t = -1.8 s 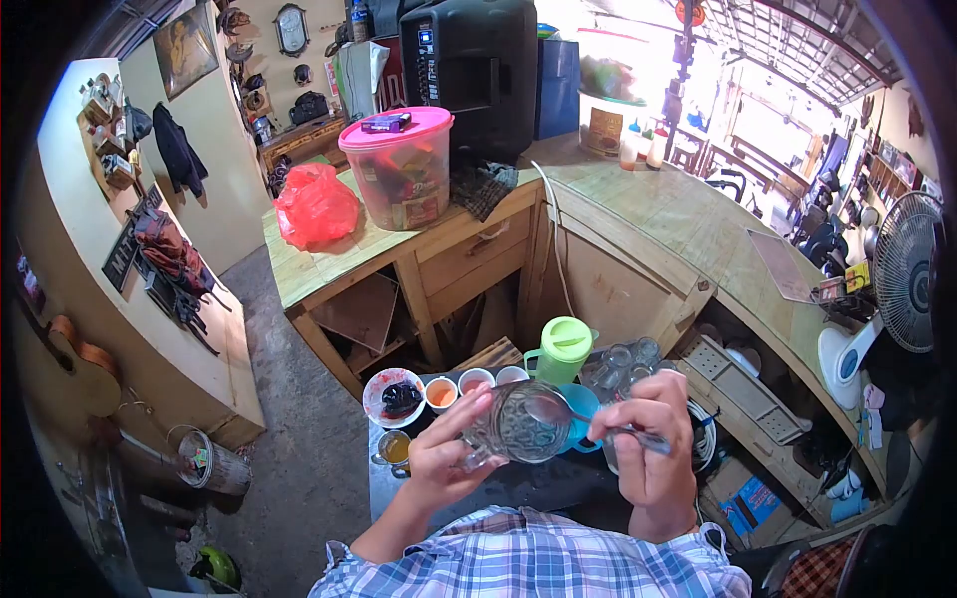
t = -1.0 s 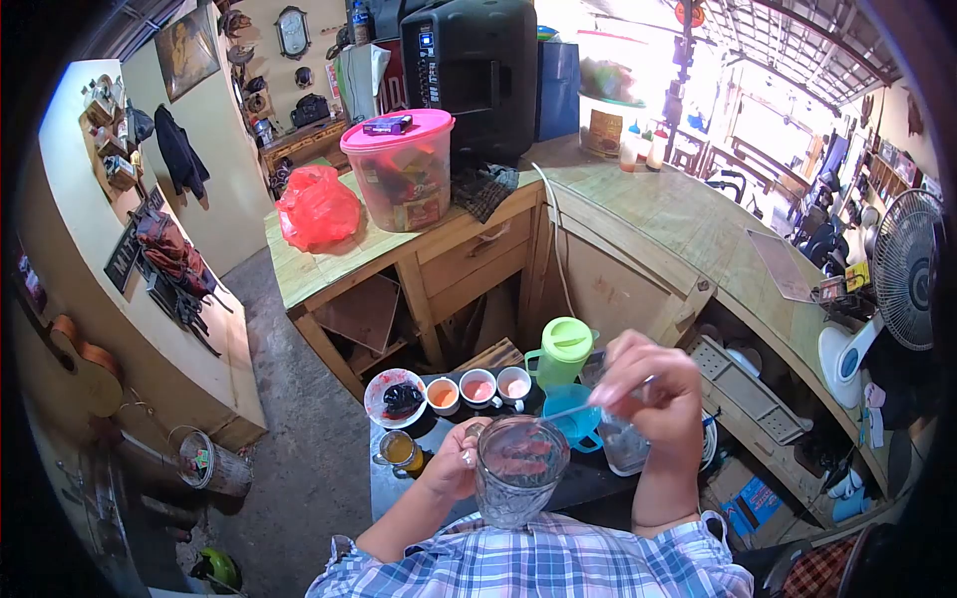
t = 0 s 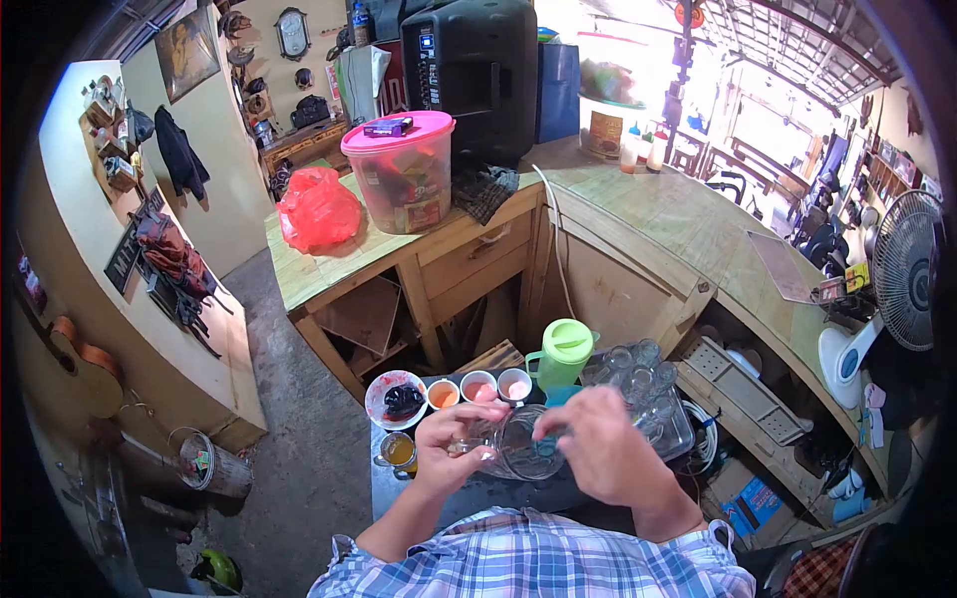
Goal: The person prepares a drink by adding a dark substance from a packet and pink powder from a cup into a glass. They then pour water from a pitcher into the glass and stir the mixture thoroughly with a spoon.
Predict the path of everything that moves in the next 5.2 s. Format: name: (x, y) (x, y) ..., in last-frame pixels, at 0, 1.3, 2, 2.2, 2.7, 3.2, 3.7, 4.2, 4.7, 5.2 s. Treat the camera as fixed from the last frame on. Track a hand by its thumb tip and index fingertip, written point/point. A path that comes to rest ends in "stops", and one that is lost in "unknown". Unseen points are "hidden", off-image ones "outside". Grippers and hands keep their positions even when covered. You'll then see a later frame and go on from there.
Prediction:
clear glass mug: (517, 443) (490, 435) (520, 444) (522, 449) (512, 465) (515, 479) (527, 438) (511, 425) (506, 435) (488, 452)
metal spoon: (541, 437) (572, 426) (541, 450) (576, 451) (571, 430) (524, 452) (555, 427) (571, 418) (588, 425) (572, 423)
left hand: (493, 449)/(460, 452) (525, 468)/(490, 470) (520, 466)/(480, 459) (516, 469)/(481, 459) (481, 429)/(490, 431) (492, 422)/(520, 426) (511, 472)/(489, 461) (506, 458)/(488, 448) (507, 463)/(487, 460) (487, 482)/(474, 467)
right hand: (555, 442)/(546, 428) (629, 391)/(595, 405) (592, 437)/(572, 450) (606, 434)/(599, 443) (599, 436)/(594, 434) (543, 435)/(527, 421) (570, 414)/(569, 412) (619, 387)/(591, 401) (649, 401)/(624, 408) (631, 398)/(605, 408)

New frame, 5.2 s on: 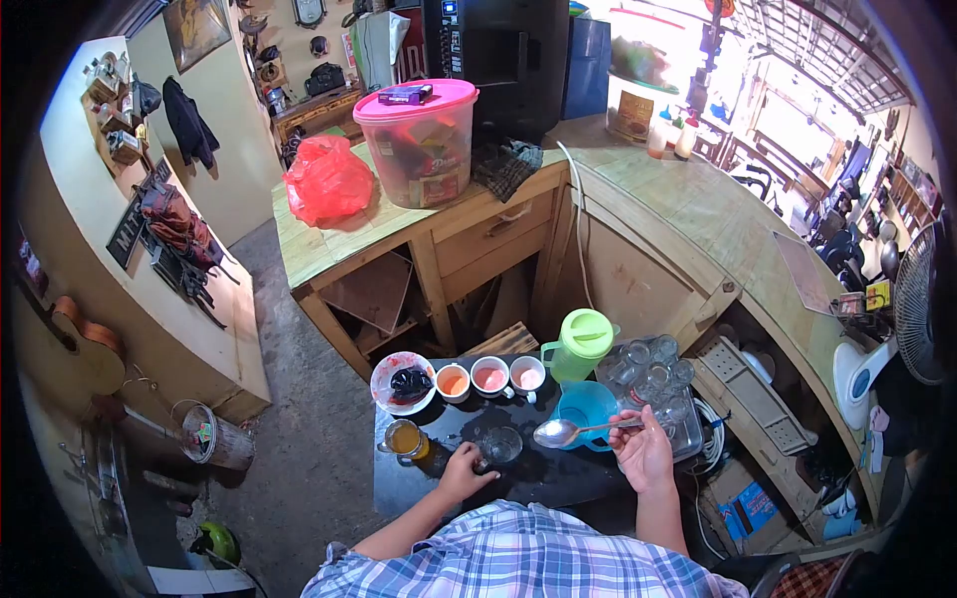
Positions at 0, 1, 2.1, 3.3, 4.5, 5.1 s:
metal spoon: (589, 428) (610, 429) (582, 412) (560, 426) (553, 423) (579, 423)
dark plastic packet: (410, 383) (411, 375) (479, 413) (467, 413) (447, 399) (409, 364)
left hand: (493, 476)/(481, 459) (411, 383)/(396, 366) (506, 425)/(446, 382) (496, 418)/(438, 372) (478, 408)/(427, 366) (419, 372)/(399, 360)
right hand: (652, 405)/(625, 414) (671, 412)/(648, 418) (647, 410)/(621, 412) (627, 421)/(600, 425) (620, 419)/(588, 420) (639, 421)/(613, 421)

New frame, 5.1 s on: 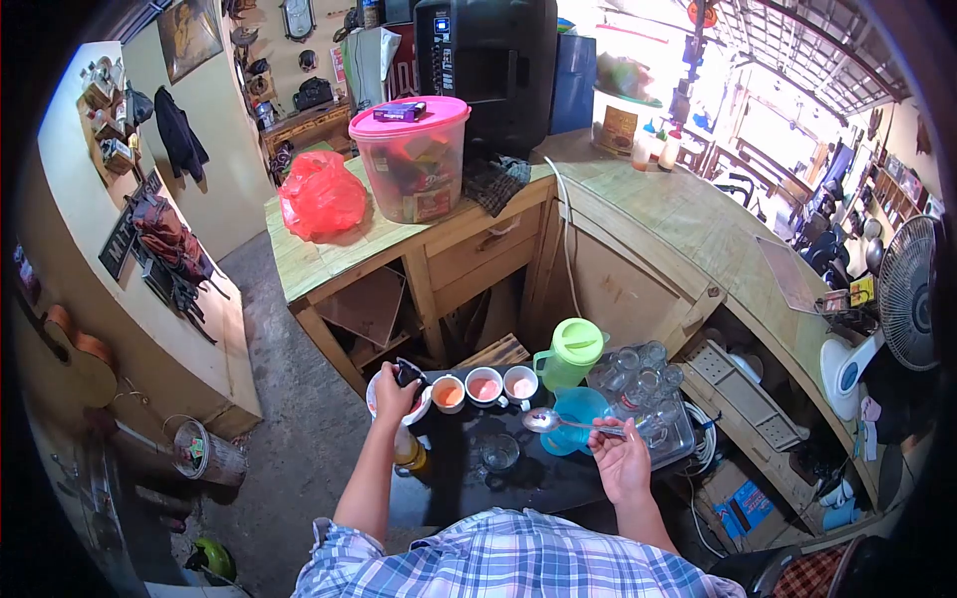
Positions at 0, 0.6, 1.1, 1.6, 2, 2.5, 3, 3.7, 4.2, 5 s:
clear glass mug: (498, 453) (498, 453) (500, 453) (517, 428) (533, 435) (533, 433) (527, 429) (531, 420) (537, 427) (547, 463)
metal spoon: (576, 425) (599, 427) (596, 426) (558, 440) (570, 436) (563, 437) (572, 433) (543, 436) (550, 428) (558, 444)
left hand: (417, 383)/(396, 372) (477, 442)/(463, 428) (502, 480)/(476, 460) (508, 455)/(474, 430) (522, 467)/(485, 433) (522, 462)/(484, 428) (520, 456)/(498, 427) (523, 451)/(503, 430) (529, 456)/(499, 422) (524, 484)/(504, 438)
right hand: (633, 420)/(608, 421) (653, 422)/(632, 425) (658, 423)/(636, 433) (582, 452)/(576, 450) (591, 455)/(584, 446) (572, 447)/(567, 440) (586, 432)/(592, 428) (577, 433)/(553, 441) (556, 439)/(560, 431) (580, 456)/(568, 439)

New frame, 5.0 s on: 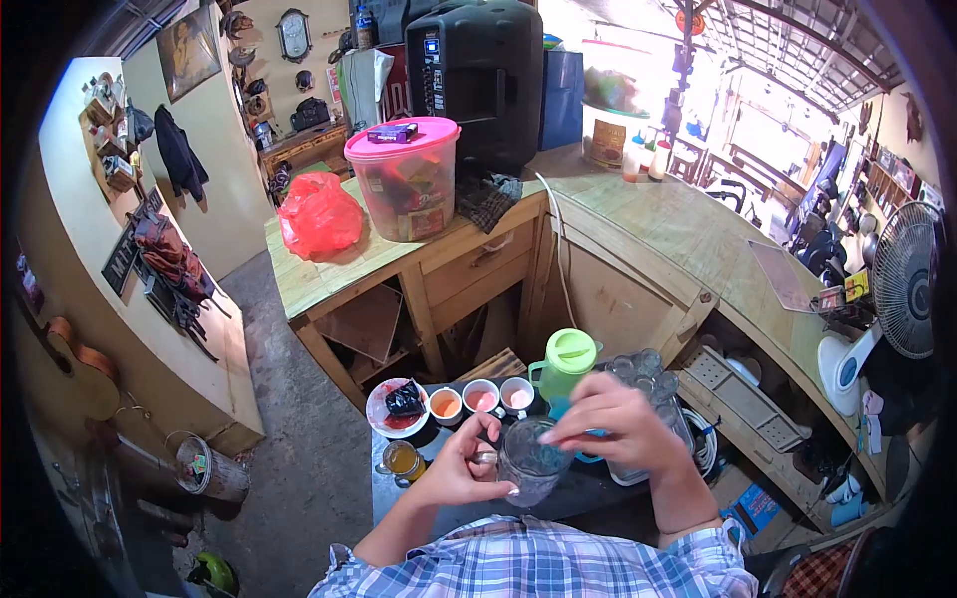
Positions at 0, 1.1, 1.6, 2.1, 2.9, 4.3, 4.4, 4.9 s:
clear glass mug: (531, 460) (538, 456) (550, 452) (558, 455) (558, 456) (571, 470) (571, 475) (572, 493)
metal spoon: (543, 444) (564, 453) (603, 471) (614, 470) (588, 466) (591, 460) (621, 460) (611, 478)
left hand: (514, 487)/(495, 442) (525, 488)/(500, 454) (545, 485)/(526, 464) (552, 487)/(536, 470) (550, 489)/(536, 471) (553, 498)/(529, 475) (554, 504)/(529, 478) (548, 520)/(527, 483)
right hand: (565, 455)/(553, 438) (588, 464)/(577, 442) (631, 468)/(613, 464) (671, 448)/(631, 456) (641, 444)/(602, 460) (620, 456)/(609, 448) (635, 456)/(623, 452) (619, 483)/(613, 474)

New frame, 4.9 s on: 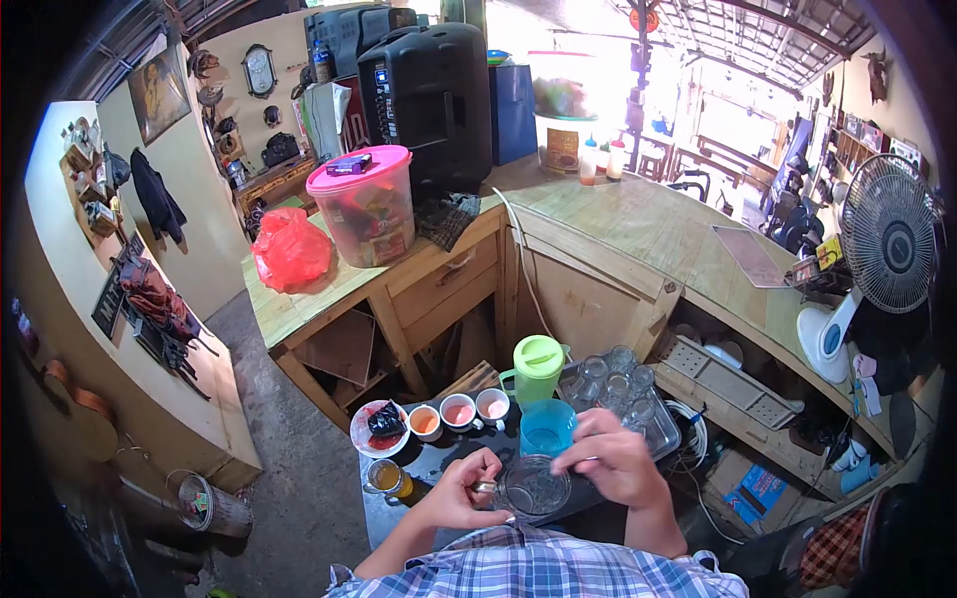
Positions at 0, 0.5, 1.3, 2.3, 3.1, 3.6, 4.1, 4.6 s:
clear glass mug: (532, 487) (528, 479) (514, 465) (516, 469) (509, 482) (508, 491) (508, 487) (499, 461)
metal spoon: (559, 468) (556, 460) (546, 471) (550, 477) (552, 473) (543, 473) (523, 479) (518, 460)
left hand: (512, 515)/(487, 480) (512, 509)/(482, 482) (506, 495)/(479, 477) (506, 501)/(478, 484) (497, 510)/(466, 489) (489, 519)/(459, 487) (486, 519)/(456, 483) (488, 495)/(455, 476)
right hand: (569, 472)/(560, 463) (567, 456)/(567, 453) (564, 470)/(550, 464) (574, 465)/(559, 472) (566, 473)/(567, 471) (551, 478)/(540, 468) (537, 474)/(526, 473) (542, 464)/(532, 455)

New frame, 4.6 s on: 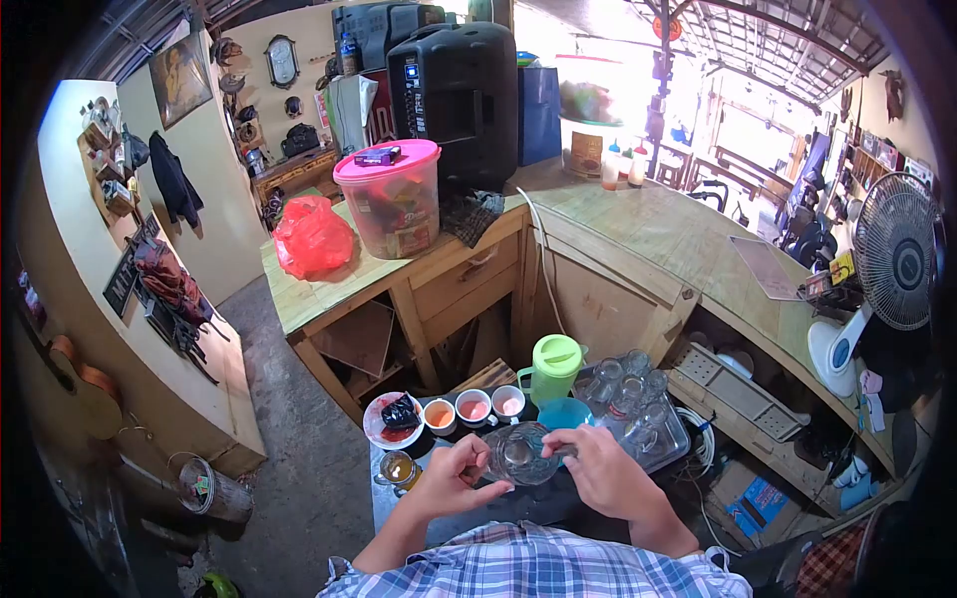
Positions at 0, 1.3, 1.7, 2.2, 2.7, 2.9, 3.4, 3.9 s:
clear glass mug: (523, 453) (503, 431) (509, 439) (516, 454) (513, 466) (519, 454) (505, 435) (507, 433)
metal spoon: (544, 451) (547, 460) (534, 443) (535, 439) (559, 427) (546, 431) (532, 439) (539, 445)
left hand: (511, 486)/(479, 467) (509, 467)/(488, 463) (513, 472)/(486, 458) (502, 486)/(467, 450) (488, 493)/(467, 450) (500, 487)/(472, 453) (506, 469)/(481, 448) (511, 467)/(489, 454)
right hand: (568, 456)/(558, 446) (555, 476)/(558, 471) (552, 450)/(550, 448) (552, 436)/(540, 432) (561, 434)/(550, 424) (548, 439)/(536, 424) (542, 447)/(545, 439) (559, 441)/(547, 446)

